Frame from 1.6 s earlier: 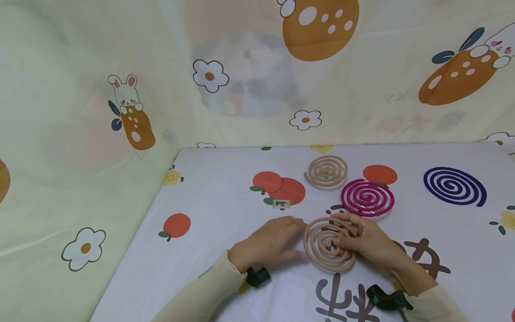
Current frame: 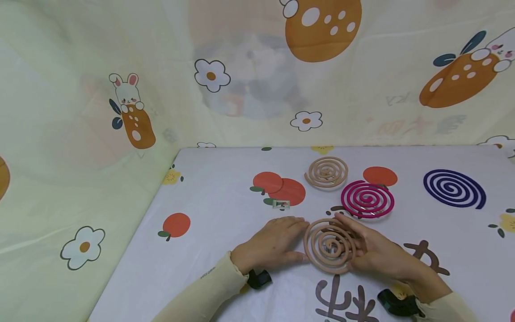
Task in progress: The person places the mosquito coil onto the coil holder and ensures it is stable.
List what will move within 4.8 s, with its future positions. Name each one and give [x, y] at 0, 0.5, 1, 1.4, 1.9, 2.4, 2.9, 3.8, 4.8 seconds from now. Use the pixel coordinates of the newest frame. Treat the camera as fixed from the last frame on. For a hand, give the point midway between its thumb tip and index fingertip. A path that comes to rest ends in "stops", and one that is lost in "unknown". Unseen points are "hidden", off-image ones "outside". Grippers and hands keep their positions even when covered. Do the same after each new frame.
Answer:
beige mosquito coil: [330, 245] [322, 239] [323, 236] [326, 235] [324, 234] [322, 234] stops
left hand: [316, 239] [310, 232] [308, 237] [316, 249] unknown
right hand: [346, 236] [333, 229] [331, 217] [332, 215] [331, 215] [329, 215] stops

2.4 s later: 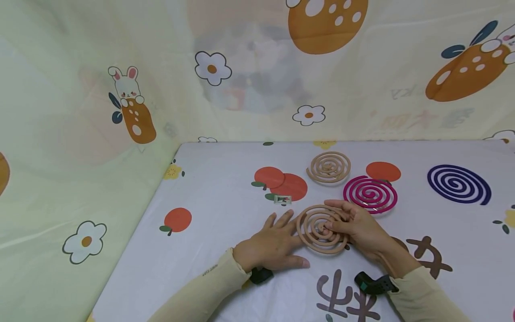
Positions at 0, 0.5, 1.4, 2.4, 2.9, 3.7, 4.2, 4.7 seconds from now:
right hand: [331, 210] [328, 209] [328, 208] [328, 209] [328, 209] [329, 209] [330, 211] [335, 225]

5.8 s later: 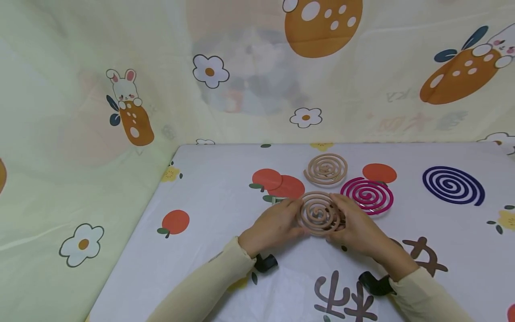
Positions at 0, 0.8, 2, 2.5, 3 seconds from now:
left hand: [313, 214] [313, 205] [311, 210] [310, 210] [293, 197]

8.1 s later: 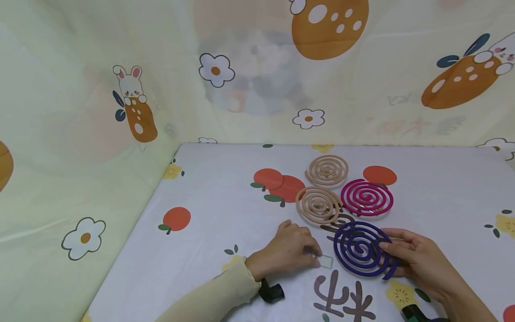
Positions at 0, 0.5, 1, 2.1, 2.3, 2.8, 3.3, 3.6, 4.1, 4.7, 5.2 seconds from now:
dark purple mosquito coil: [364, 250] [359, 250] [353, 250] [343, 251] [340, 250] [339, 251] [337, 253] [336, 252] [333, 257] [336, 252] [337, 252]
left hand: [326, 256] [323, 256] [323, 268] unknown
right hand: [381, 234] [377, 234] [373, 235] [361, 236] [359, 235] [356, 237] [351, 238] [348, 236] stops

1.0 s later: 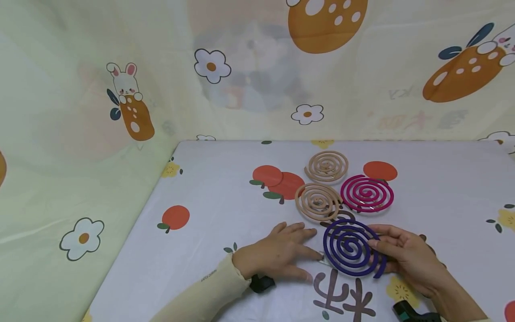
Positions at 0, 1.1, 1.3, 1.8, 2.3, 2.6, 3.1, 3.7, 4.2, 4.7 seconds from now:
dark purple mosquito coil: [353, 247] [343, 248] [340, 247] [338, 248] [337, 250] [336, 249] [333, 254] [335, 249] stops
right hand: [373, 231] [361, 233] [359, 232] [356, 234] [351, 234] [348, 233] [343, 233] [345, 230] stops

